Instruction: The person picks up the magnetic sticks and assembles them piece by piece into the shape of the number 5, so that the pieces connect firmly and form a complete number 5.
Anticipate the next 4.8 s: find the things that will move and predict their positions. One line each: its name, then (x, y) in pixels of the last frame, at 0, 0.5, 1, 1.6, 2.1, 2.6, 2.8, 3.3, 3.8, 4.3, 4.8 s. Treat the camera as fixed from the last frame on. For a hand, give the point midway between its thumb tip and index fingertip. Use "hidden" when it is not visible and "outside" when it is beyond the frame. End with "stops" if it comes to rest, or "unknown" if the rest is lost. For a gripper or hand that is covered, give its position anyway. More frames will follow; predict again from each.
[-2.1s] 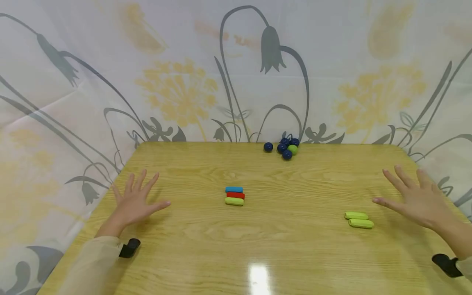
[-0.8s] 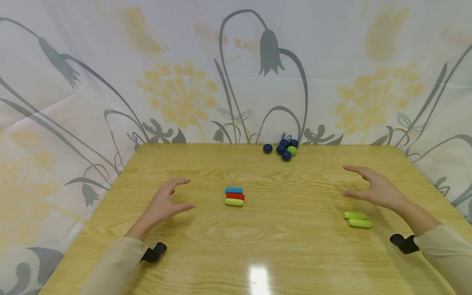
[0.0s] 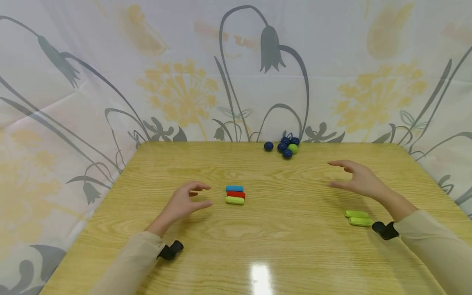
lime green magnetic stick: (235, 200) (235, 200) (235, 200) (235, 200) (235, 201) (239, 203) (245, 203) (261, 196) (273, 192) (278, 187) (278, 183)
left hand: (214, 195) (224, 197) (231, 198) (235, 200) (236, 201) (240, 203) (246, 202) (261, 195) (273, 191) (279, 186) (278, 182)
right hand: (329, 173) (321, 171) (313, 169) (306, 168) (302, 166) (298, 164) (297, 163) (295, 160) (292, 156) (289, 157) (289, 160)

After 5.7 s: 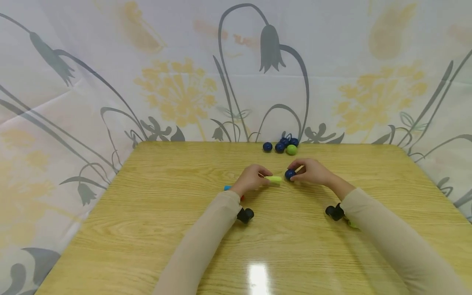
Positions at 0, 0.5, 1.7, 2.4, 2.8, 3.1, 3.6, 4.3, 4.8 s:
dark blue magnetic ball: (267, 147) (267, 147) (267, 147) (267, 147) (267, 147) (268, 150) (269, 164) (260, 180) (262, 182)
left hand: (273, 178) (276, 179) (266, 153) (267, 145) (270, 145) (272, 148) (272, 163) (263, 178) (260, 179)

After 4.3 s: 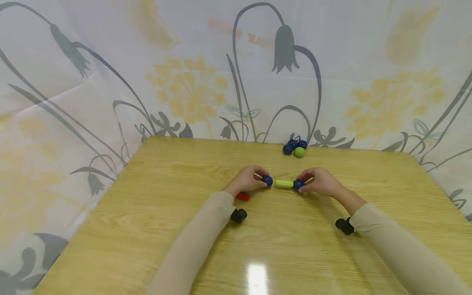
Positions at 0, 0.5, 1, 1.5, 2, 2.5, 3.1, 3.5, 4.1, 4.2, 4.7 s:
light blue magnetic stick: (238, 188) (238, 188) (238, 188) (240, 187) (238, 185) (244, 183) (255, 191) (261, 196) (267, 196) stops
left hand: (270, 179) (267, 179) (247, 182) (244, 186) (242, 183) (247, 182) (257, 188) (263, 194) (269, 194) stops

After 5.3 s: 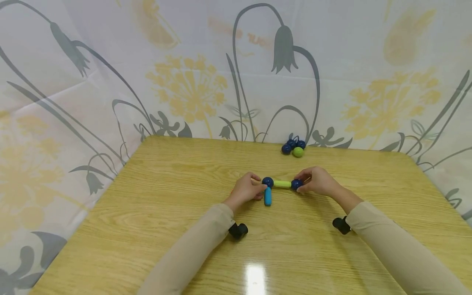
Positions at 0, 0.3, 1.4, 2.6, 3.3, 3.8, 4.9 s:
green magnetic ball: (298, 152) (298, 152) (298, 152) (295, 165) (301, 171) (297, 179) (275, 205)
right hand: (297, 185) (297, 185) (304, 158) (297, 165) (301, 171) (299, 179) (277, 204)

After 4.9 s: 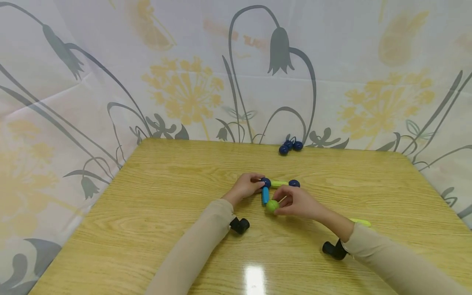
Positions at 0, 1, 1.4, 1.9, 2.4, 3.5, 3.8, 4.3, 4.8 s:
lime green magnetic stick: hidden hidden hidden hidden (357, 222) (355, 219) (349, 217) (330, 214) (313, 213)
right hand: (275, 206) (285, 202) (308, 204) (332, 212) (352, 216) (353, 218) (347, 216) (327, 213) (311, 211)

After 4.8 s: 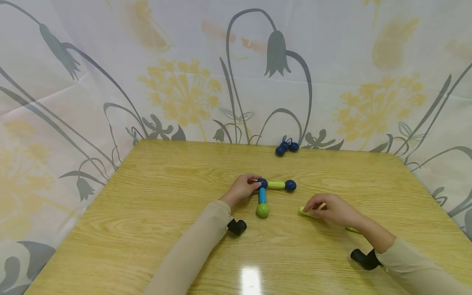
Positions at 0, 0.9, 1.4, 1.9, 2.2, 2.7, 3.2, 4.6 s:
lime green magnetic stick: (309, 212) (285, 213) (279, 213) stops
dark blue magnetic ball: (280, 151) (280, 151) (280, 151) (280, 151) (280, 151) (280, 151) (280, 151) (296, 170)
left hand: (263, 180) (263, 180) (263, 179) (263, 187) (266, 200) (268, 205) stops
right hand: (308, 211) (284, 212) (278, 212) (277, 212) (280, 205) (284, 176) (287, 161) (292, 170)

